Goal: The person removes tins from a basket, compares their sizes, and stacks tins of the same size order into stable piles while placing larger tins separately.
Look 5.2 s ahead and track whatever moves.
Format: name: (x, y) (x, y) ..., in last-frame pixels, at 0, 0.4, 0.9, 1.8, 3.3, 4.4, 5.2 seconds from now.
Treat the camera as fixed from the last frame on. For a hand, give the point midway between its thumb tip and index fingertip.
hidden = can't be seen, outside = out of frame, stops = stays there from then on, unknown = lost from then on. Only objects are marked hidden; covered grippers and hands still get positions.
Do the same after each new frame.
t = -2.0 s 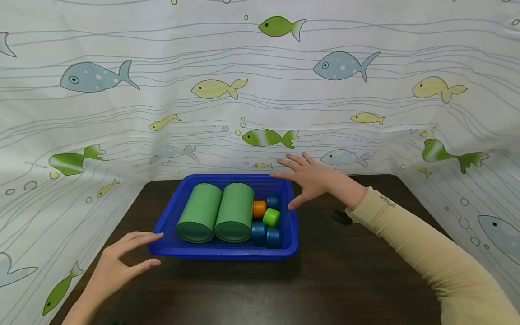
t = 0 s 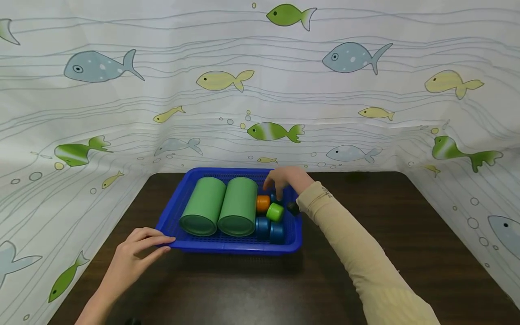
small blue tin: (275, 199) (274, 199) (274, 200) (277, 186) (318, 186) (319, 198) (320, 207)
right hand: (266, 196) (266, 200) (268, 202) (273, 186) (311, 187) (313, 199) (315, 208)

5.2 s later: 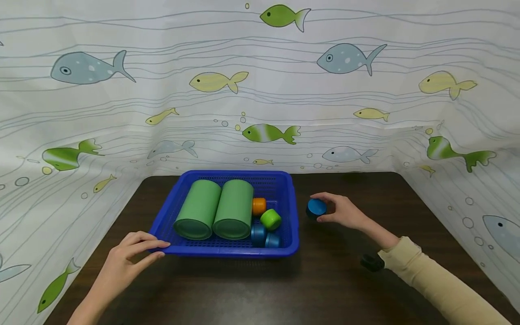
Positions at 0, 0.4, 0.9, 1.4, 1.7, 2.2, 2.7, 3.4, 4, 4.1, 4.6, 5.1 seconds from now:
small blue tin: (316, 209) (315, 214) (315, 219) (315, 220) stops
right hand: (311, 210) (311, 216) (310, 220) (310, 221) (310, 223) (310, 223) (310, 223) (309, 222) (304, 205) (303, 202) (290, 185) (270, 179)

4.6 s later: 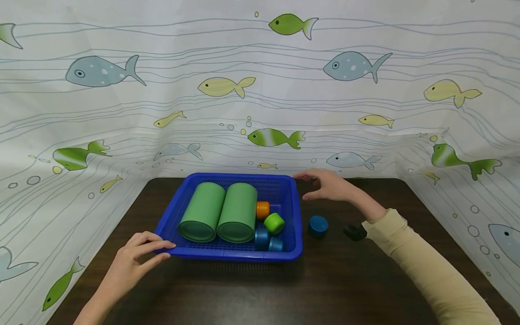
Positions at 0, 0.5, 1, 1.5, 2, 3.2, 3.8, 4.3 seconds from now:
small orange tin: (263, 210) (263, 210) (263, 210) (263, 210) (263, 210) (264, 208) (264, 206) (262, 197)
right hand: (295, 189) (275, 183) (264, 184) (258, 188) (256, 198) (257, 210) (257, 207) (256, 198)

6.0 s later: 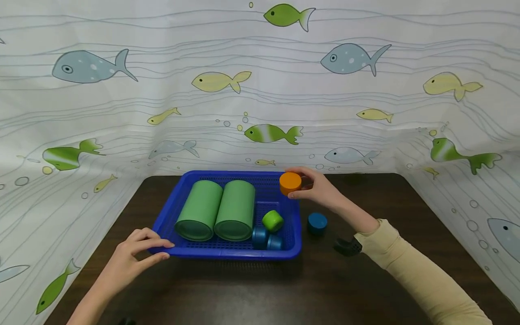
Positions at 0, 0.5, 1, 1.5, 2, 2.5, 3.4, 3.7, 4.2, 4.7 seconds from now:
small orange tin: (290, 184) (310, 194) (318, 207) (320, 213) stops
right hand: (283, 183) (304, 195) (314, 207) (315, 213) (315, 215) (315, 215) (312, 208) (304, 200) (280, 198) (263, 210)

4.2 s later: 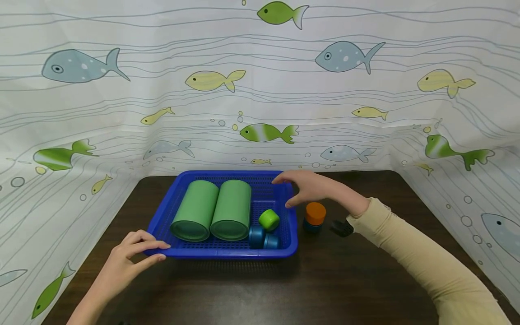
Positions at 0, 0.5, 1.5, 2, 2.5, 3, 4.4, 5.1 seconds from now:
small lime green tin: (269, 220) (269, 220) (268, 221) (267, 220) (263, 213) (264, 208) (272, 196) (289, 194)
right hand: (276, 197) (259, 209) (258, 224) (259, 226) (257, 218) (258, 213) (265, 202) (284, 198)

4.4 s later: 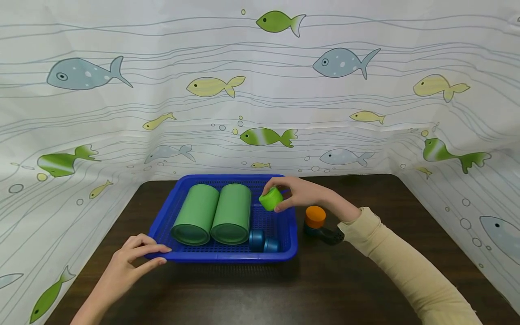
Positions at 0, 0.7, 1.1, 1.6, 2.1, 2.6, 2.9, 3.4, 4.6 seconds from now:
small lime green tin: (271, 199) (289, 197) (297, 195) (312, 198) (315, 204) (316, 207) stops
right hand: (265, 204) (283, 201) (292, 195) (304, 202) (309, 207) (310, 210) (310, 210) (310, 210) (271, 205)

